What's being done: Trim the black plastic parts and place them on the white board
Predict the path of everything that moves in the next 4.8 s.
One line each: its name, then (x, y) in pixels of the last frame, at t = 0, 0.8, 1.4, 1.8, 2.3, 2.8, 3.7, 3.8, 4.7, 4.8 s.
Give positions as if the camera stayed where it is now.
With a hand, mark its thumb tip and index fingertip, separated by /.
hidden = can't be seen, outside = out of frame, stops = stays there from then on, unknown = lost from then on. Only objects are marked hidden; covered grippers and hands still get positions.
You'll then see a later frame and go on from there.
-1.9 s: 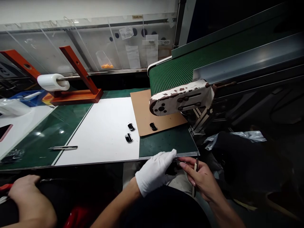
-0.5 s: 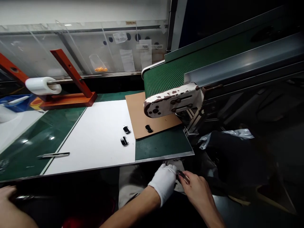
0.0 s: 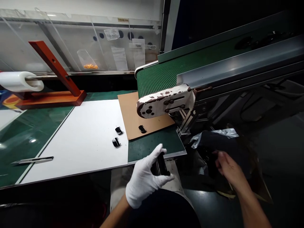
trimming knife with pale handle: hidden hidden (217, 175) (217, 173) (214, 171) (221, 172) (224, 174) (222, 173) (192, 172) (192, 172)
glossy black plastic part: (161, 165) (168, 175) (170, 177) (168, 177) (167, 173) (169, 174) stops
left hand: (173, 176)/(162, 144) (180, 193)/(167, 147) (184, 197)/(169, 149) (183, 194)/(167, 149) (180, 187)/(166, 148) (182, 198)/(164, 148) (180, 191)/(167, 148) (180, 190)/(167, 148) (176, 184)/(170, 149) (176, 185)/(169, 149)

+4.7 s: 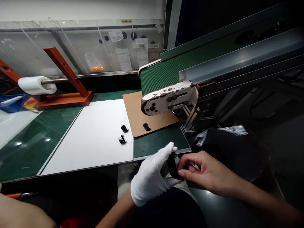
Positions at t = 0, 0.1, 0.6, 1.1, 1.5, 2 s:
trimming knife with pale handle: (194, 166) (195, 165) (226, 170) (196, 174) (192, 178) (184, 175)
glossy black plastic part: (173, 165) (173, 166) (173, 166) (170, 162) (169, 162) (166, 162)
left hand: (179, 177)/(173, 143) (180, 178)/(172, 143) (185, 184)/(171, 141) (178, 175)/(168, 139) (180, 177)/(164, 139) (176, 173)/(160, 141)
right hand: (178, 172)/(182, 178) (178, 167)/(186, 175) (173, 195)/(181, 165) (179, 174)/(177, 172) (180, 170)/(179, 174) (177, 165)/(178, 174)

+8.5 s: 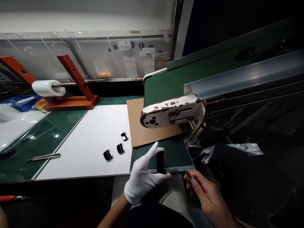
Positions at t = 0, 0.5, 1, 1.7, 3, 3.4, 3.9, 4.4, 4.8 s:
trimming knife with pale handle: (190, 181) hidden hidden (236, 212) hidden hidden (235, 212) (230, 205) (229, 207)
glossy black plastic part: (161, 162) (171, 191) (171, 194) (171, 188) (173, 191) (174, 193) (171, 188) stops
left hand: (167, 173)/(155, 142) outside/(159, 166) outside/(157, 169) outside/(159, 168) outside/(158, 167) outside/(161, 169) (184, 223)/(161, 166) (181, 214)/(161, 163) (186, 219)/(162, 161)
right hand: (191, 179)/(184, 182) outside/(176, 192) outside/(174, 196) outside/(182, 195) outside/(181, 207) outside/(175, 199) outside/(177, 197) outside/(178, 199) outside/(175, 189)

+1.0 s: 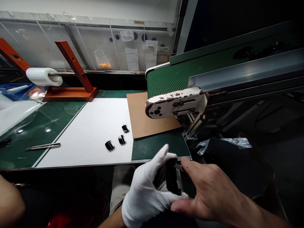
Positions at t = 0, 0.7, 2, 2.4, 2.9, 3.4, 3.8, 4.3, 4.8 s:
trimming knife with pale handle: hidden (231, 178) hidden hidden (231, 178) (226, 175) (226, 175) (231, 176) (227, 173)
glossy black plastic part: (172, 176) (172, 172) (174, 174) (175, 175) (171, 171) (170, 169) (172, 170) (171, 170) (171, 167)
left hand: (187, 203)/(166, 147) (188, 195)/(167, 147) (191, 197)/(167, 145) (191, 198)/(170, 147) (187, 191)/(169, 145) (184, 186)/(166, 146) (189, 188)/(167, 144) (185, 188)/(168, 145) (184, 181)/(168, 143)
right hand: (168, 205)/(177, 174) (177, 202)/(184, 173) (172, 215)/(185, 179) (174, 212)/(179, 175) (173, 202)/(180, 174) (172, 193)/(180, 177) (172, 198)/(179, 168) (172, 197)/(182, 173) (171, 191)/(181, 170)

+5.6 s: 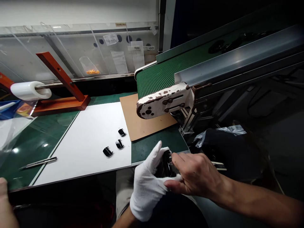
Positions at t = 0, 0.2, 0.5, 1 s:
trimming knife with pale handle: (217, 163) (216, 162) (212, 166) (206, 172)
left hand: (177, 175)/(159, 143) (177, 174)/(159, 143) (181, 181)/(159, 141) (184, 184)/(161, 141)
right hand: (166, 188)/(176, 168) (165, 185)/(175, 168) (173, 190)/(180, 171) (196, 175)/(185, 168)

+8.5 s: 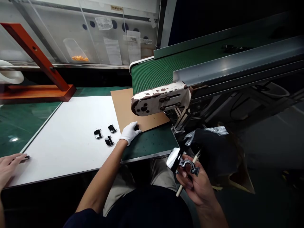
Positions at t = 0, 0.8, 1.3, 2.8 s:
trimming knife with pale handle: (188, 174) (177, 179) (179, 174) hidden
glossy black plastic part: (174, 159) (160, 171) (153, 169) (154, 166)
black plastic sprue: (189, 166) (172, 171) (161, 165) hidden
left hand: (141, 128)/(139, 123) (171, 195)/(167, 147) (157, 173)/(157, 149) (164, 177)/(154, 143)
right hand: (184, 162)/(182, 168) (170, 169)/(170, 176) (165, 163)/(162, 164) (210, 149)/(211, 149)

